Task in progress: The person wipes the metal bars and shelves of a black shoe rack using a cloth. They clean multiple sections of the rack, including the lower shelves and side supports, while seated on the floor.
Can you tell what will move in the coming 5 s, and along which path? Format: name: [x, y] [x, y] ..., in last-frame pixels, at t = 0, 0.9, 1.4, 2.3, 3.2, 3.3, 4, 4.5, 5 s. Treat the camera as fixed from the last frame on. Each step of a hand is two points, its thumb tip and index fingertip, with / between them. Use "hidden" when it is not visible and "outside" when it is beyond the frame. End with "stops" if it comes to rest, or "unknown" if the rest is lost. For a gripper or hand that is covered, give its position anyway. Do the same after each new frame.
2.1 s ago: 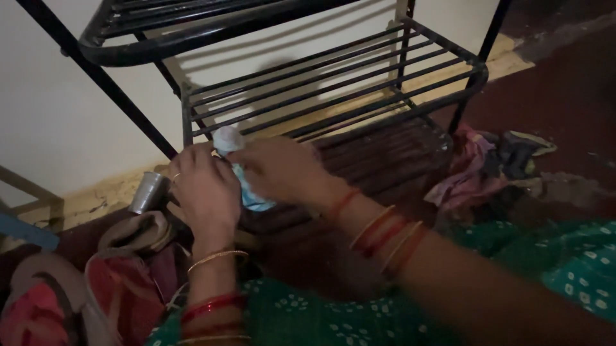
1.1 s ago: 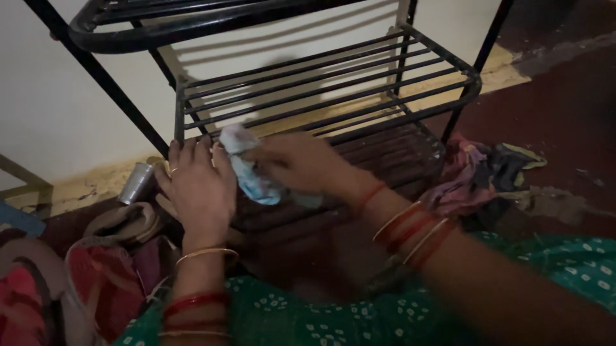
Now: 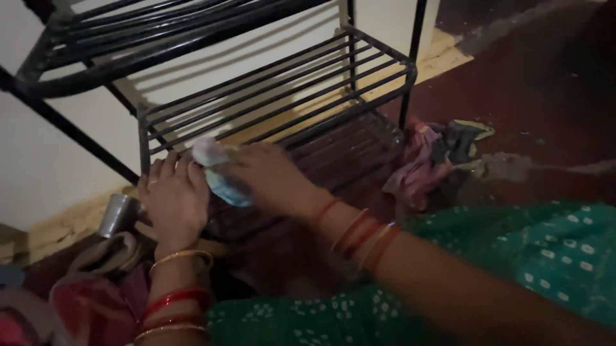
light blue and pink cleaning cloth: [223, 173] [210, 179] [197, 178] [266, 182] [198, 197] [192, 200] [143, 170] [115, 159] [132, 171]
left hand: [194, 166]/[188, 153] [179, 162]/[174, 142] [160, 175]/[143, 150] [231, 195]/[216, 159] [158, 172]/[129, 152] [140, 172]/[86, 152] [105, 172]/[120, 152] [96, 162]/[87, 142] [140, 177]/[123, 173]
right hand: [241, 188]/[215, 165] [220, 188]/[193, 166] [196, 196]/[174, 175] [273, 182]/[249, 150] [161, 172]/[127, 146] [153, 169]/[117, 141] [144, 171]/[85, 141] [128, 177]/[100, 152] [143, 201]/[120, 161]

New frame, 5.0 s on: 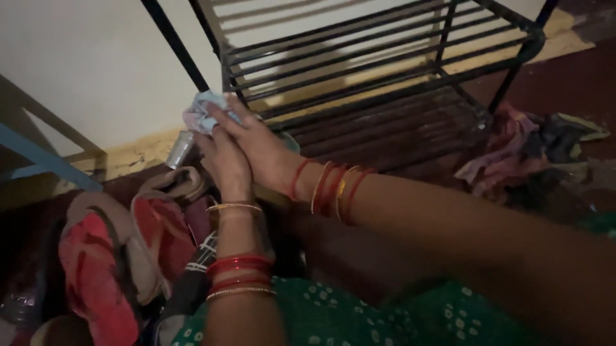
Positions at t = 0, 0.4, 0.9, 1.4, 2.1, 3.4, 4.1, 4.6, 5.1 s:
light blue and pink cleaning cloth: [214, 115] [264, 146] [273, 143] [309, 171] [332, 152] [313, 131] [357, 125] [357, 129] [329, 147]
left hand: [217, 123]/[199, 118] [250, 144]/[237, 142] [277, 176]/[276, 157] [290, 202]/[283, 194] [311, 187]/[299, 169] [303, 169]/[285, 144] [306, 170]/[289, 148] [317, 184]/[293, 156] [313, 190]/[286, 155]
right hand: [221, 147]/[203, 103] [274, 168]/[269, 154] [283, 153]/[277, 133] [323, 183]/[319, 171] [328, 184]/[311, 174] [319, 141]/[314, 112] [335, 150]/[330, 141] [369, 162]/[352, 147] [335, 188]/[320, 176]

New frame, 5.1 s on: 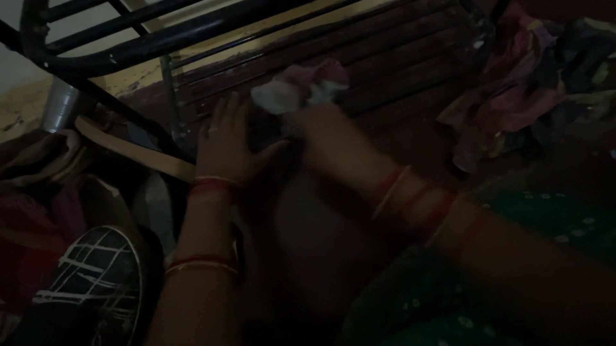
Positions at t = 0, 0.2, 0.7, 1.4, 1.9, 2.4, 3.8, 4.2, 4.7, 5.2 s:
light blue and pink cleaning cloth: [300, 88] [319, 83] [289, 82] [277, 66] [353, 45] [336, 63] [339, 103] [359, 105] [327, 97] [366, 83]
left hand: [284, 147]/[245, 101] [287, 144]/[239, 100] [270, 134]/[230, 103] [267, 121]/[229, 94] [267, 106]/[230, 85] [277, 142]/[276, 107] [262, 159]/[256, 136] [267, 160]/[271, 127] [261, 156]/[255, 121] [263, 155]/[265, 110]
right hand: [311, 146]/[290, 130] [321, 141]/[309, 122] [267, 120]/[240, 97] [249, 95]/[215, 84] [330, 79]/[315, 63] [333, 137]/[305, 96] [303, 166]/[298, 148] [329, 162]/[308, 146] [297, 155]/[273, 129] [371, 108]/[342, 93]

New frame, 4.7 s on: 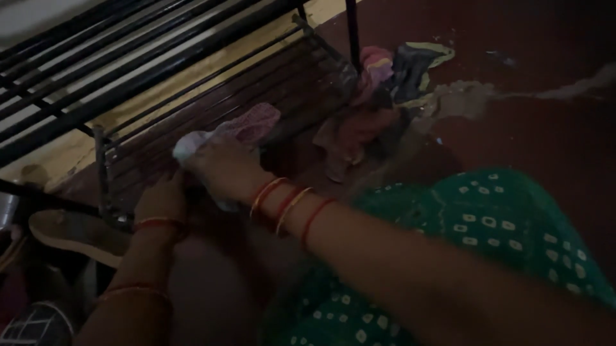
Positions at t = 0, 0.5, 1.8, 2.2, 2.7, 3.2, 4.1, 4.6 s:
light blue and pink cleaning cloth: [226, 136] [257, 120] [275, 77] [268, 106] [196, 162] [154, 172] outside [56, 152]
left hand: [193, 192]/[184, 166] [194, 191]/[190, 155] [270, 136]/[242, 112] [197, 173]/[172, 158] [164, 220]/[139, 199] [140, 210]/[104, 187] [61, 188]/outside [76, 192]/outside
right hand: [212, 184]/[189, 169] [266, 137]/[242, 130] [278, 111]/[270, 93] [273, 154]/[271, 142] [203, 205]/[176, 184] [134, 201]/[112, 185] [24, 195]/outside [105, 158]/[31, 130]

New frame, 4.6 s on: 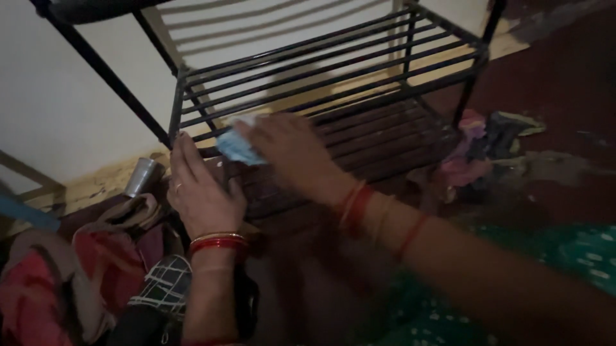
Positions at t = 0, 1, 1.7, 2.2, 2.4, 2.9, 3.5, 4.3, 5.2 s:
light blue and pink cleaning cloth: [243, 142] [311, 128] [334, 104] [380, 84] [341, 100] [312, 107] [302, 109] [311, 114] [316, 113]
left hand: [233, 179]/[182, 133] [296, 151]/[280, 98] [315, 141]/[291, 93] [333, 118]/[292, 93] [326, 117]/[294, 90] [306, 130]/[287, 100] [301, 139]/[273, 102] [297, 137]/[258, 106] [293, 145]/[259, 101]
right hand: [271, 155]/[236, 122] [309, 149]/[292, 114] [307, 114]/[289, 90] [353, 95]/[357, 81] [335, 110]/[324, 97] [321, 122]/[297, 112] [316, 131]/[294, 117] [309, 112]/[287, 106] [321, 112]/[297, 107]

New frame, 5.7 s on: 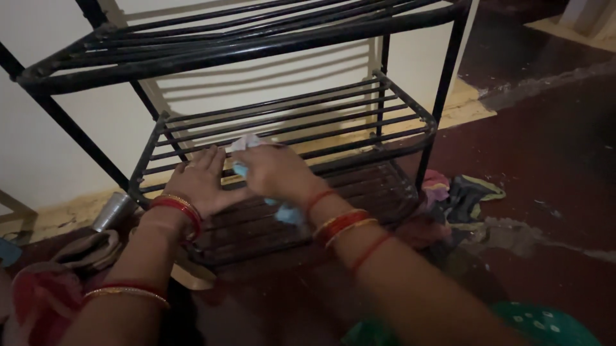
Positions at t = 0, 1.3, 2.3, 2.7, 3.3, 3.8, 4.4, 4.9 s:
light blue and pink cleaning cloth: [256, 168] [332, 168] [251, 138] [300, 149] [249, 148] [306, 151] [311, 138] [404, 139]
left hand: [256, 197]/[223, 150] [258, 180]/[226, 146] [237, 160]/[215, 142] [226, 157]/[213, 141] [225, 161]/[210, 142] [242, 155]/[224, 139] [302, 149]/[285, 133] [354, 146]/[341, 134]
right hand: [247, 184]/[235, 153] [300, 176]/[284, 148] [238, 162]/[232, 149] [287, 150]/[278, 139] [235, 153]/[222, 134] [293, 144]/[288, 125] [327, 157]/[307, 137] [391, 168]/[381, 136]

